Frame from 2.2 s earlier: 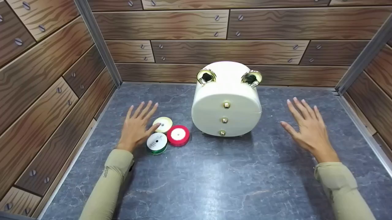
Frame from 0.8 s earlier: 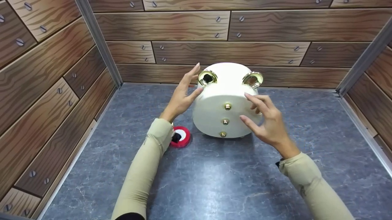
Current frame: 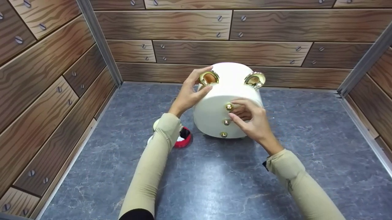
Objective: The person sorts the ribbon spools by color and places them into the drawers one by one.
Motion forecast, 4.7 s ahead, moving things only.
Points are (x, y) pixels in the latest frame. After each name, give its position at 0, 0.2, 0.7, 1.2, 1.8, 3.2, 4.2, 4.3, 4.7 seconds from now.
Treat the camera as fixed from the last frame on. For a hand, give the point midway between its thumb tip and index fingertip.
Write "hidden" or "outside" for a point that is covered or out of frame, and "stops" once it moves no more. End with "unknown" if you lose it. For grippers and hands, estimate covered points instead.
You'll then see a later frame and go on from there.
cream arch-front drawer with gold knob: (228, 105) (228, 105) (228, 105) (228, 105) (228, 106) (229, 115) (231, 121) stops
right hand: (235, 112) (234, 112) (233, 112) (233, 112) (233, 113) (235, 127) (236, 136) stops

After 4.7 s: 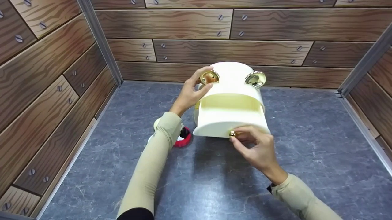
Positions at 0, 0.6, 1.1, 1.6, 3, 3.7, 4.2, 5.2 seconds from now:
green ribbon spool: (155, 142) (155, 142) (155, 142) (155, 142) (158, 140) (170, 116) (188, 107) (203, 108)
left hand: (218, 80) (212, 80) (190, 101) (167, 131) (168, 142) (179, 119) (196, 111) (210, 113)

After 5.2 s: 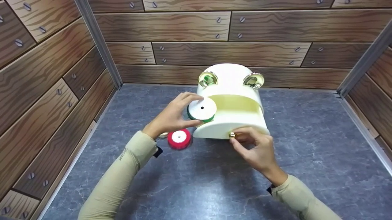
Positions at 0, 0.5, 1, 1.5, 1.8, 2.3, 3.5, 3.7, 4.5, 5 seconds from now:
green ribbon spool: (202, 110) (205, 111) (206, 111) (211, 112) (215, 114) (215, 114) (215, 114) (215, 113) (215, 107) (215, 105)
left hand: (209, 115) (211, 116) (212, 116) (213, 114) (213, 113) (210, 104) (215, 85) (214, 85) unknown
right hand: (236, 139) (236, 139) (237, 138) (236, 138) (236, 138) (236, 138) (236, 137) (236, 136) (235, 130) (234, 127)

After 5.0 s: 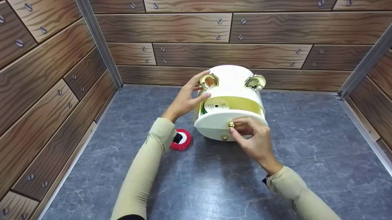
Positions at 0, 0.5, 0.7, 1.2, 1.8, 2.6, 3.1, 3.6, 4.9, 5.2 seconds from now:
cream arch-front drawer with gold knob: (231, 117) (230, 115) (231, 114) (230, 111) (230, 109) stops
right hand: (235, 129) (235, 125) (235, 124) (235, 120) (235, 117) (235, 115) (234, 114) (235, 115) (236, 130) (233, 129)

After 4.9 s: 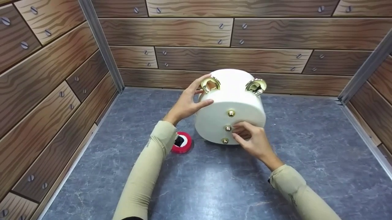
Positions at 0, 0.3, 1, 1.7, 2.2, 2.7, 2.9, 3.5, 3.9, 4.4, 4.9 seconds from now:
cream rectangular drawer with gold knob: (228, 128) (228, 128) (228, 128) (228, 128) (228, 128) (229, 128) (229, 129) (229, 131) (230, 133) stops
right hand: (237, 133) (234, 133) (232, 132) (231, 132) (231, 133) (231, 133) (231, 134) (232, 138) (232, 141) (233, 145) (233, 148)

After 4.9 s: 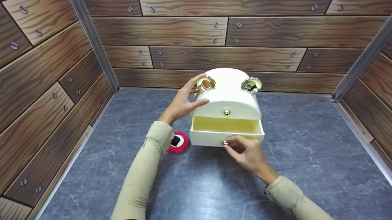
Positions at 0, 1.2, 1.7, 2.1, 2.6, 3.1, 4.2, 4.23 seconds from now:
left hand: (214, 91) (213, 91) (213, 91) (213, 91) (213, 91) (212, 91) (171, 125) (170, 127)
right hand: (230, 147) (231, 156) (230, 158) (231, 161) stops

